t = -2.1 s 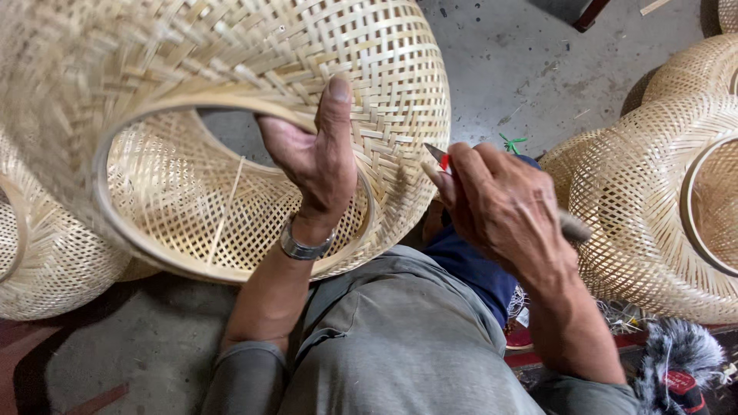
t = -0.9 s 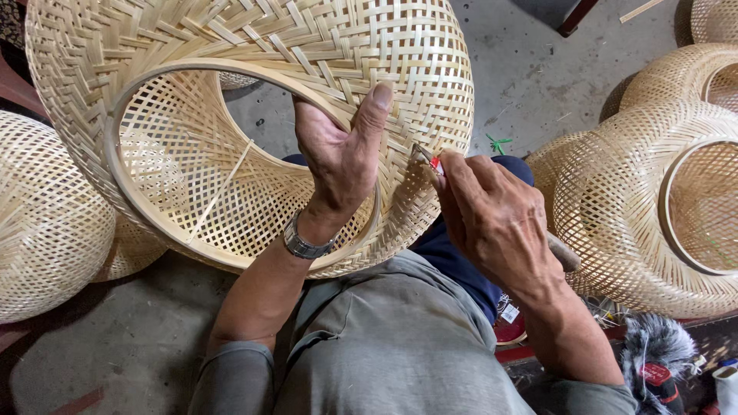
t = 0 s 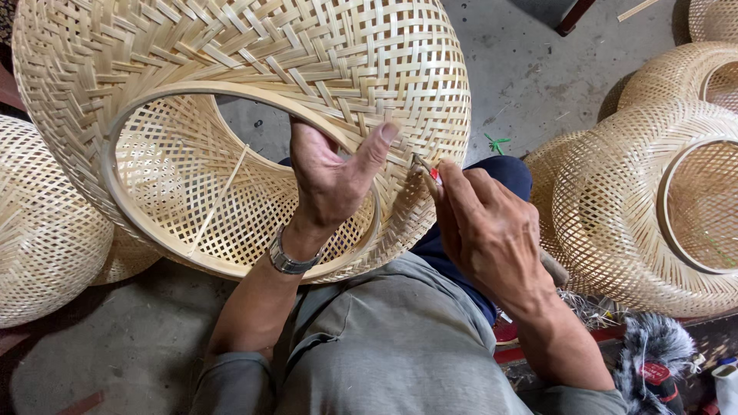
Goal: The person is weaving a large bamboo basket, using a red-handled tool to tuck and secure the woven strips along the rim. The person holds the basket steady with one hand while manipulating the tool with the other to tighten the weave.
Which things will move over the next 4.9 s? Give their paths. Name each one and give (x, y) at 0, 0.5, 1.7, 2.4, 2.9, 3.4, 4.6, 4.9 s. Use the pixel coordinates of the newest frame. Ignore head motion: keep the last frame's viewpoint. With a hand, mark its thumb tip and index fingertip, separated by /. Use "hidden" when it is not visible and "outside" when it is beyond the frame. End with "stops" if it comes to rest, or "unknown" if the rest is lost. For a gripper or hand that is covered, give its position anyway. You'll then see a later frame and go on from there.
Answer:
knife with red band and wooden handle: (436, 174) (435, 173) (430, 173) (425, 176) (424, 177) (426, 178) (421, 165) (415, 169)
left hand: (389, 133)/(353, 95) (389, 136)/(357, 106) (383, 148)/(356, 121) (374, 155)/(369, 138) (374, 149)/(355, 132) (341, 146)/(337, 155) (366, 148)/(342, 128) (361, 146)/(338, 126)
right hand: (434, 188)/(442, 165) (435, 184)/(442, 165) (430, 188)/(441, 162) (426, 190)/(437, 159) (426, 195)/(438, 162) (426, 196)/(437, 164) (424, 184)/(436, 164) (419, 189)/(431, 160)

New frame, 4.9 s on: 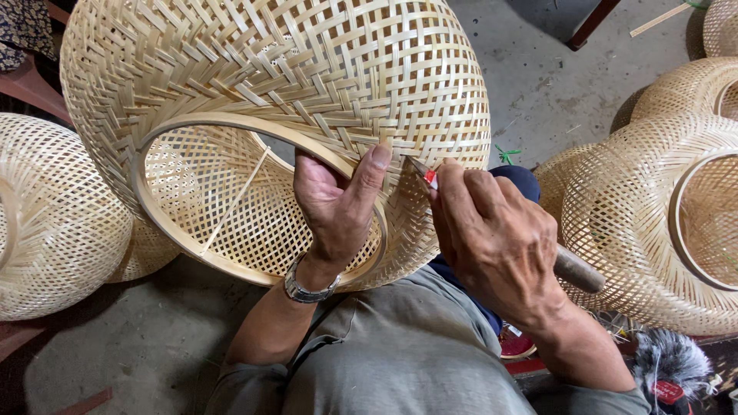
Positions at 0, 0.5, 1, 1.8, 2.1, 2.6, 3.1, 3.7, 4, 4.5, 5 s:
large woven bamboo basket: (274, 122) (276, 122) (277, 123) (283, 101) (279, 102) (277, 102) (282, 100) (345, 113) (374, 113) (337, 78) (302, 95)
knife with red band and wooden handle: (431, 178) (444, 174) (443, 172) (427, 173) (429, 171) (426, 170) (429, 169) (537, 161) (557, 177) (509, 186) (492, 186)
left hand: (379, 154)/(357, 134) (382, 158)/(359, 147) (381, 169)/(362, 161) (356, 121)/(336, 89) (363, 127)/(341, 93) (359, 125)/(337, 91) (361, 126)/(341, 90) (357, 98)/(362, 88) (365, 68)/(373, 61) (413, 93)/(404, 43) (401, 123)/(330, 57)
right hand: (435, 197)/(448, 169) (445, 190)/(459, 182) (451, 192)/(474, 187) (429, 186)/(440, 173) (433, 188)/(447, 179) (428, 187)/(445, 171) (428, 186)/(443, 169) (495, 163)/(538, 93) (516, 180)/(542, 113) (462, 190)/(479, 136) (444, 191)/(458, 132)

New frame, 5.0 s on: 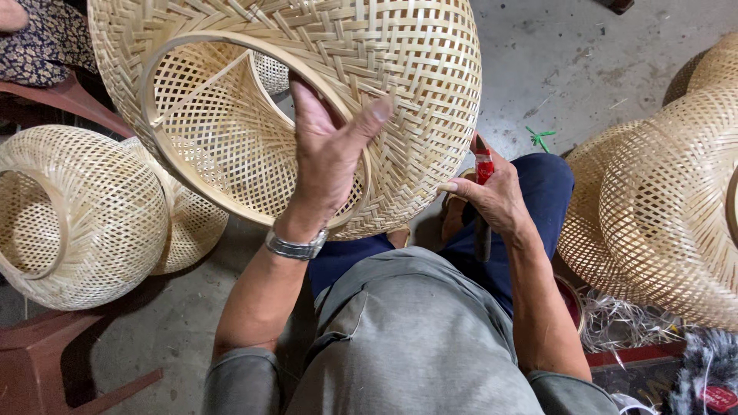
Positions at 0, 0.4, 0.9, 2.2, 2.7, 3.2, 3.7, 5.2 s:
large woven bamboo basket: (286, 88) (281, 88) (276, 89) (243, 87) (241, 86) (240, 86) (238, 86) (259, 93)
knife with red band and wooden handle: (484, 173) (485, 209) (480, 184) hidden (408, 145) (453, 170) (490, 190) hidden
left hand: (379, 110)/(307, 49) (367, 101)/(298, 41) (336, 83)/(301, 48) (344, 82)/(303, 54) (326, 89)/(289, 54) (330, 85)/(298, 63) (320, 91)/(303, 67) (314, 70)/(267, 28)
right hand: (434, 178)/(451, 119) (493, 173)/(472, 176) (486, 173)/(491, 136) (397, 162)/(388, 100) (397, 153)/(404, 90) (390, 152)/(383, 91) (509, 94)/(521, 46) (480, 86)/(484, 41)

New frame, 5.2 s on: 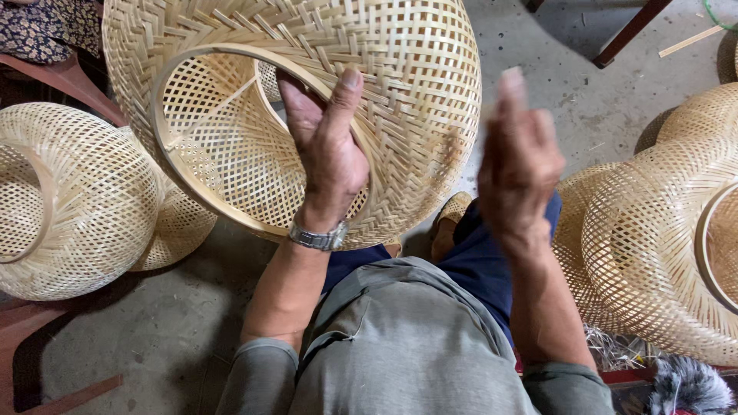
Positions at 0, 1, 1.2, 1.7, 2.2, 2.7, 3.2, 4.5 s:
large woven bamboo basket: (292, 95) (287, 88) (281, 90) (254, 92) (252, 96) (255, 88) (289, 101) (274, 97)
knife with red band and wooden handle: hidden (455, 164) (445, 167) (435, 153) (440, 152) (508, 150) (459, 163) (439, 169)
left hand: (348, 78)/(305, 35) (382, 110)/(312, 60) (390, 117)/(333, 79) (395, 122)/(330, 90) (403, 128)/(342, 99) (361, 111)/(294, 73) (344, 120)/(290, 62) (378, 121)/(326, 86)
right hand: (496, 106)/(504, 65) (447, 176)/(457, 129) (432, 180)/(461, 113) (420, 170)/(451, 104) (423, 161)/(444, 106) (500, 127)/(519, 89) (443, 181)/(466, 115) (432, 187)/(454, 119)

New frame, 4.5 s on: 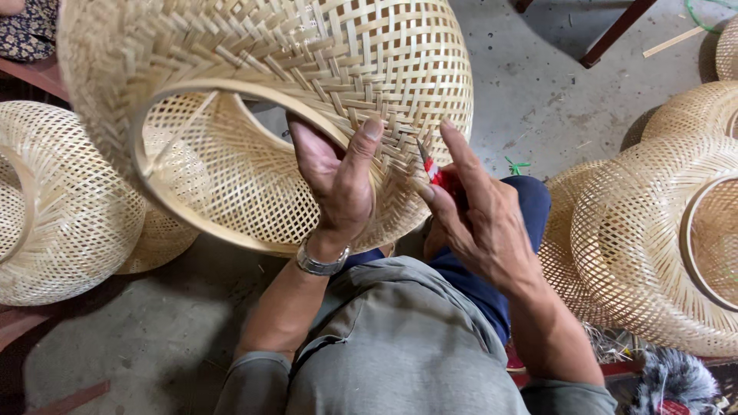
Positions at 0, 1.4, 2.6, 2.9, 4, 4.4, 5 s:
large woven bamboo basket: (265, 98) (245, 87) (261, 93) (267, 97) (320, 109) (291, 92) (291, 100)
knife with red band and wooden handle: (436, 173) (444, 149) (526, 142) (503, 149) (504, 180) (488, 179) (447, 169)
left hand: (374, 124)/(319, 86) (406, 125)/(348, 97) (354, 107)/(286, 66) (345, 96)/(284, 57) (373, 87)/(355, 53) (380, 105)/(326, 46) (403, 131)/(369, 102)
right hand: (429, 191)/(452, 122) (427, 149)/(445, 99) (524, 117)/(519, 103) (491, 143)/(505, 118) (456, 168)/(505, 115) (482, 178)/(482, 152) (444, 182)/(465, 180)

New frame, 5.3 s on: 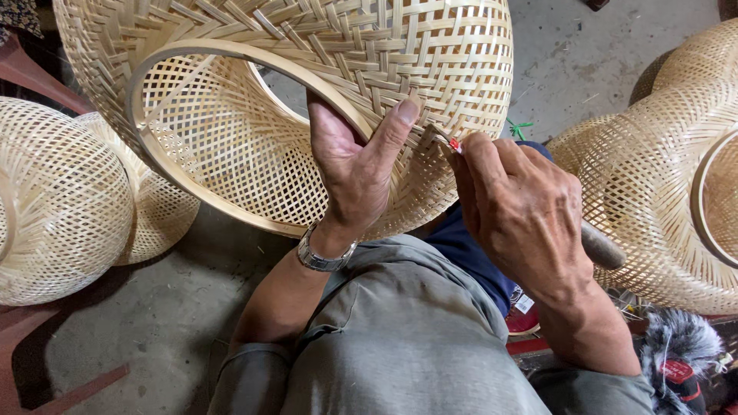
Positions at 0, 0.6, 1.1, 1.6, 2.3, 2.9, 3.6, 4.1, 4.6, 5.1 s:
large woven bamboo basket: (284, 81) (280, 80) (285, 79) (288, 82) (289, 84) (296, 83) (290, 81) (289, 81) (298, 86) (307, 88)
knife with red band and wooden handle: (455, 144) (451, 143) (452, 150) (484, 171) (478, 171) (504, 157) (458, 152) (461, 143) (461, 158) (463, 155)
left hand: (409, 109)/(371, 80) (407, 111)/(376, 92) (407, 115)/(369, 85) (411, 124)/(376, 90) (388, 129)/(371, 106) (391, 116)/(373, 95) (413, 129)/(388, 102) (417, 128)/(392, 103) (400, 122)/(379, 92) (392, 116)/(386, 112)
right hand: (453, 160)/(473, 160) (455, 157)/(469, 147) (450, 161)/(466, 155) (433, 161)/(444, 135) (426, 160)/(443, 139) (491, 164)/(495, 120) (454, 168)/(473, 153) (461, 155)/(481, 157) (454, 167)/(472, 146) (456, 164)/(469, 148)

